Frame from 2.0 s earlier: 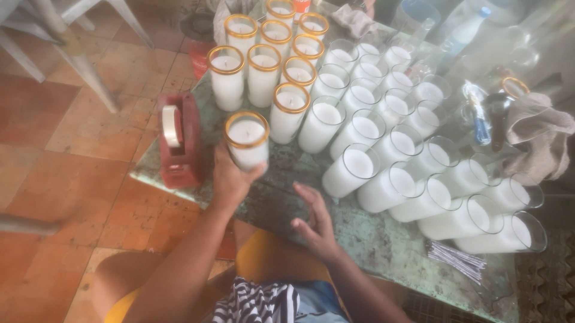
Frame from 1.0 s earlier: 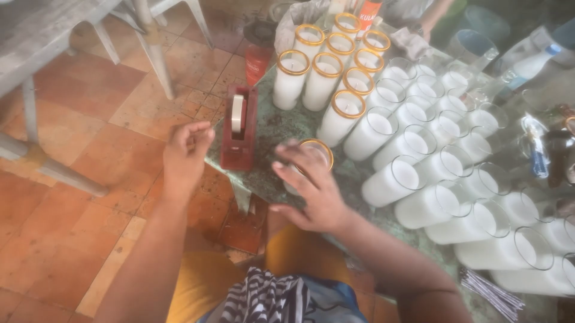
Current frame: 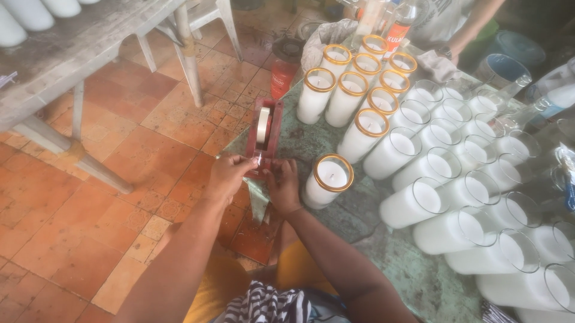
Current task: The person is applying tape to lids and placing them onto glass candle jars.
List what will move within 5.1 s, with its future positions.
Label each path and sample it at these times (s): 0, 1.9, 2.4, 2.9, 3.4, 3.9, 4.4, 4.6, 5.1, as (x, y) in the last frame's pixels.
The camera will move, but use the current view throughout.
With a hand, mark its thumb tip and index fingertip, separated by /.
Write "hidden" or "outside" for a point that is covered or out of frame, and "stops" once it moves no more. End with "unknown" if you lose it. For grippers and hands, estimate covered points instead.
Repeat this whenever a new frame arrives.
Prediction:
piece of clear tape: (258, 161) (268, 197) (283, 181) hidden hidden hidden hidden hidden hidden
left hand: (260, 161)/(256, 168) (268, 193)/(265, 195) (279, 183)/(274, 182) (310, 192)/(304, 191) (324, 192)/(314, 187) (324, 187)/(313, 185) stops
right hand: (266, 168)/(274, 164) (561, 228)/(559, 228) unknown

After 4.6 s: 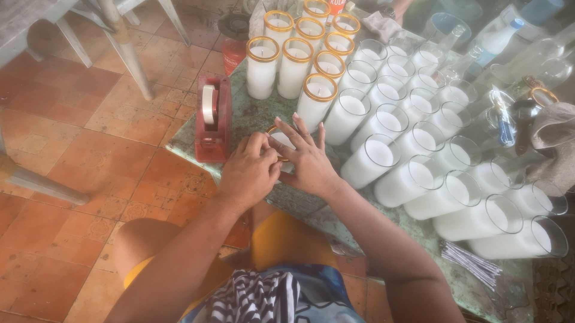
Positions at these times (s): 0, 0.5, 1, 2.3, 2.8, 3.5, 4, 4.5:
left hand: (279, 163)/(267, 167) (278, 162)/(267, 167) (277, 161)/(259, 164) (282, 166)/(273, 126) (276, 161)/(278, 130) (294, 172)/(255, 120) (302, 174)/(259, 120) (285, 173)/(270, 126)
right hand: (277, 172)/(266, 138) (275, 172)/(265, 139) (275, 175)/(264, 141) (281, 173)/(297, 120) (291, 170)/(295, 122) (278, 178)/(300, 127) (276, 181)/(306, 132) (275, 182)/(301, 129)

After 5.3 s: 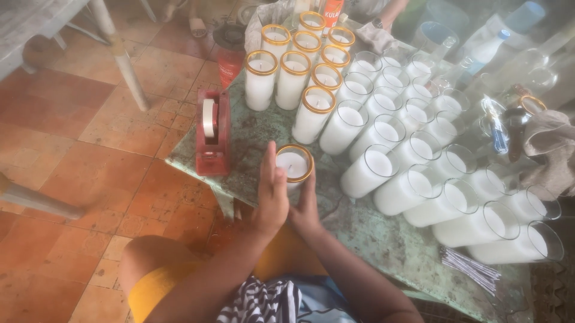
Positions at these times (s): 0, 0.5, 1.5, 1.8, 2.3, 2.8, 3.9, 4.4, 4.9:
piece of clear tape: hidden hidden hidden hidden (206, 144) (206, 169) hidden hidden hidden
left hand: (274, 167)/(268, 142) (267, 119)/(285, 111) (204, 138)/(201, 147) (211, 144)/(205, 148) (207, 150)/(202, 158) (207, 170)/(206, 175) (283, 186)/(271, 185) (290, 178)/(277, 180) (288, 175)/(276, 178)
right hand: (275, 196)/(313, 156) (277, 190)/(320, 145) (233, 190)/(229, 164) (222, 164)/(225, 153) (222, 164)/(225, 156) (222, 166)/(223, 156) (288, 189)/(281, 155) (283, 192)/(285, 155) (298, 181)/(285, 158)

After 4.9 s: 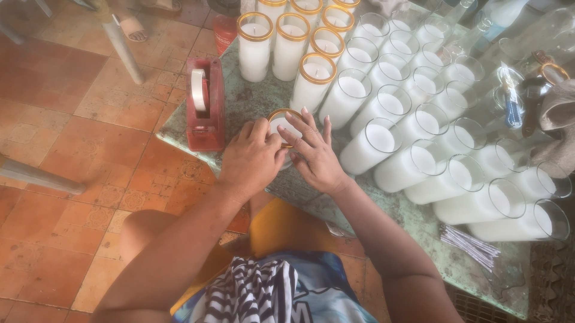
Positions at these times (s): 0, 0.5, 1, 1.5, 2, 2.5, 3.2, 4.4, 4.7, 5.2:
gold-rimmed glass candle jar: (286, 137) (284, 138) (284, 137) (282, 139) (282, 140) (283, 140) (282, 138) (278, 143) (271, 96) (277, 75)
left hand: (283, 148)/(269, 152) (274, 153)/(265, 148) (271, 148)/(264, 148) (276, 152)/(256, 127) (279, 152)/(270, 112) (279, 147)/(274, 113) (279, 160)/(272, 110) (287, 173)/(267, 124) (289, 122)/(260, 82) (282, 102)/(257, 68)
right hand: (293, 155)/(279, 130) (286, 156)/(278, 130) (284, 153)/(278, 133) (278, 159)/(276, 140) (278, 165)/(277, 138) (278, 153)/(295, 115) (290, 154)/(298, 110) (293, 154)/(289, 127) (302, 141)/(308, 115) (295, 144)/(303, 119)

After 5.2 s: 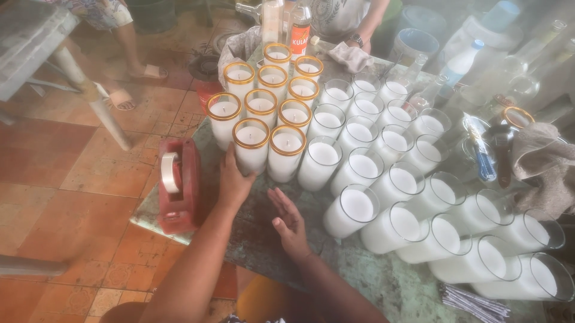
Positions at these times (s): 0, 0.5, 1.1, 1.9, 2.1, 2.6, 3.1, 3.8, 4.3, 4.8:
gold-rimmed glass candle jar: (293, 118) (293, 118) (293, 118) (297, 119) (298, 115) (286, 75) (240, 235) (245, 224) (246, 225) (259, 211)
gold-rimmed glass candle jar: (285, 153) (285, 153) (285, 153) (285, 153) (285, 153) (285, 153) (285, 153) (291, 133) (287, 135) (287, 135)
left hand: (257, 172)/(229, 142) (289, 162)/(281, 117) (309, 125)/(298, 89) (305, 130)/(315, 78) (311, 120)/(316, 66) (295, 84)/(277, 52) (246, 247)/(260, 183) (247, 240)/(257, 183) (249, 241)/(262, 183) (249, 293)/outside
right hand: (271, 218)/(278, 189) (273, 214)/(281, 188) (274, 212)/(280, 188) (275, 211)/(277, 186) (275, 211)/(276, 187) (280, 211)/(279, 191) (290, 184)/(280, 184) (292, 149)/(285, 157) (257, 232)/(270, 204) (240, 240)/(292, 202)

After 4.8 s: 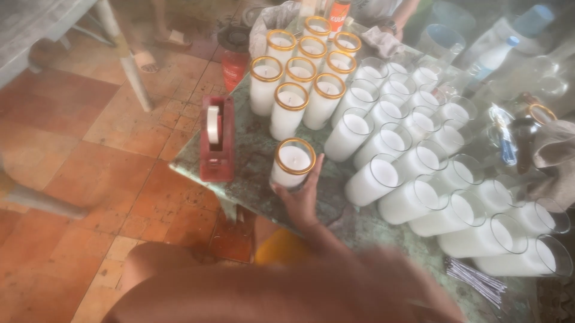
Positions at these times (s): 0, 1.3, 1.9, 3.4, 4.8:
left hand: (303, 208)/(431, 274) (212, 141)/(208, 145) (217, 173)/(214, 178) (291, 182)/(278, 182) (291, 172)/(266, 157)
right hand: (274, 187)/(324, 159) (226, 172)/(239, 141) (226, 170)/(240, 139) (290, 193)/(277, 155) (291, 184)/(279, 158)

